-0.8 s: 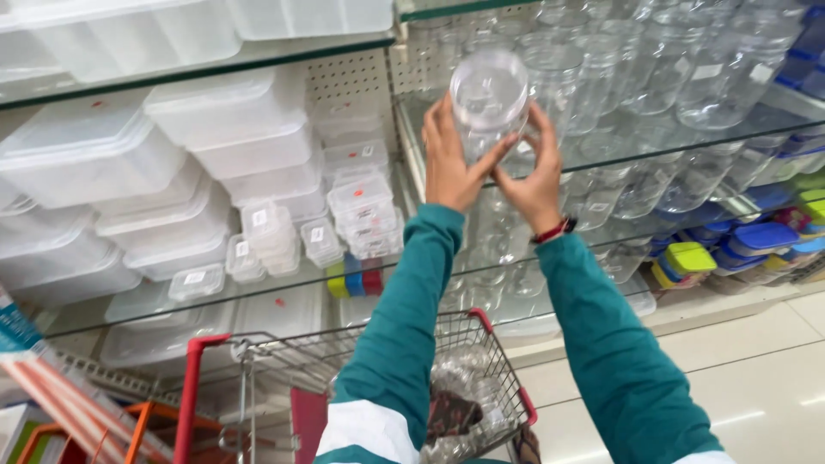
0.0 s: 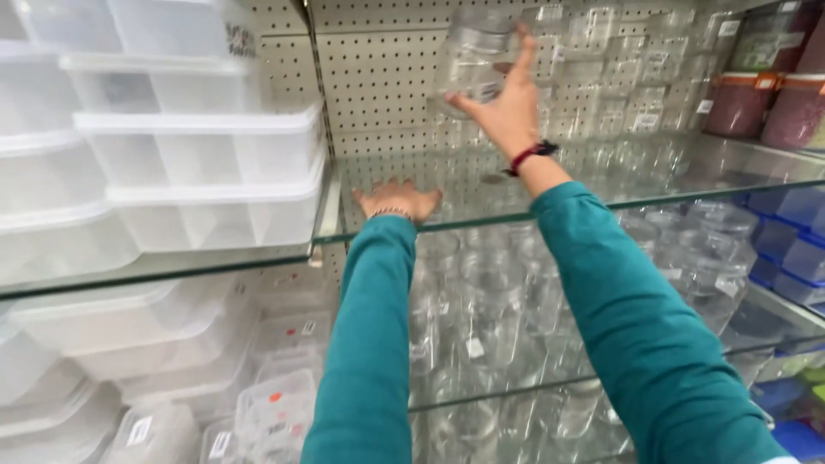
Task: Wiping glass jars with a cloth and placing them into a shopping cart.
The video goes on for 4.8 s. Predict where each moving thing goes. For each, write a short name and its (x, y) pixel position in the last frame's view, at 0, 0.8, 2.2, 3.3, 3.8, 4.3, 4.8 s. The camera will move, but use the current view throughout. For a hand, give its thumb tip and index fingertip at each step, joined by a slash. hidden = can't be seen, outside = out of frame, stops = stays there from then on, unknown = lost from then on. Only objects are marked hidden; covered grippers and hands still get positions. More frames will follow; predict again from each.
clear jar with lid: (478, 59) (446, 53) (435, 21) hidden hidden hidden hidden
left hand: (437, 193)/(408, 182) (443, 198)/(408, 185) (381, 184)/(377, 144) outside outside outside outside
right hand: (450, 91)/(528, 19) (429, 80)/(460, 36) (422, 144)/(426, 111) outside outside outside outside

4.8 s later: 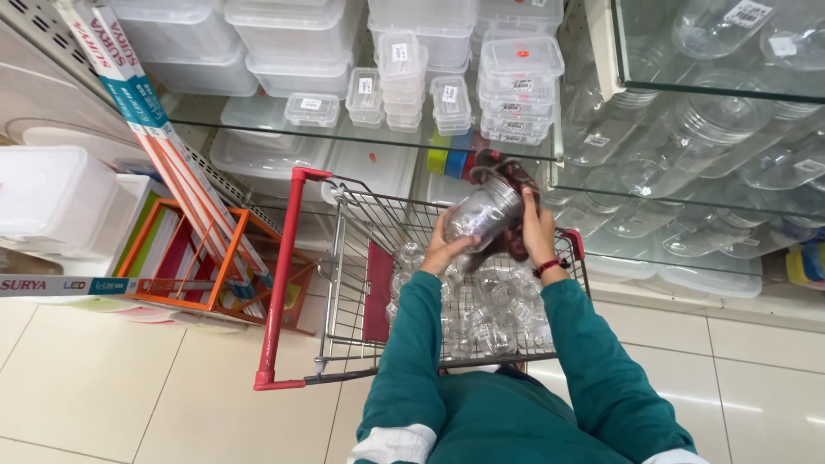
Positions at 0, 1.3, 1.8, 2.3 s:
clear jar with lid: (482, 215) (482, 239) (457, 231) (469, 208)
dark patterned cloth: (511, 196) (507, 204) (475, 204) (503, 203)
left hand: (475, 239)/(454, 204) (490, 231)/(478, 212) (450, 212)/(436, 202) (444, 210)/(441, 190)
right hand: (529, 188)/(519, 212) (503, 206)/(501, 208) (470, 223)/(471, 214) (503, 205)/(489, 208)

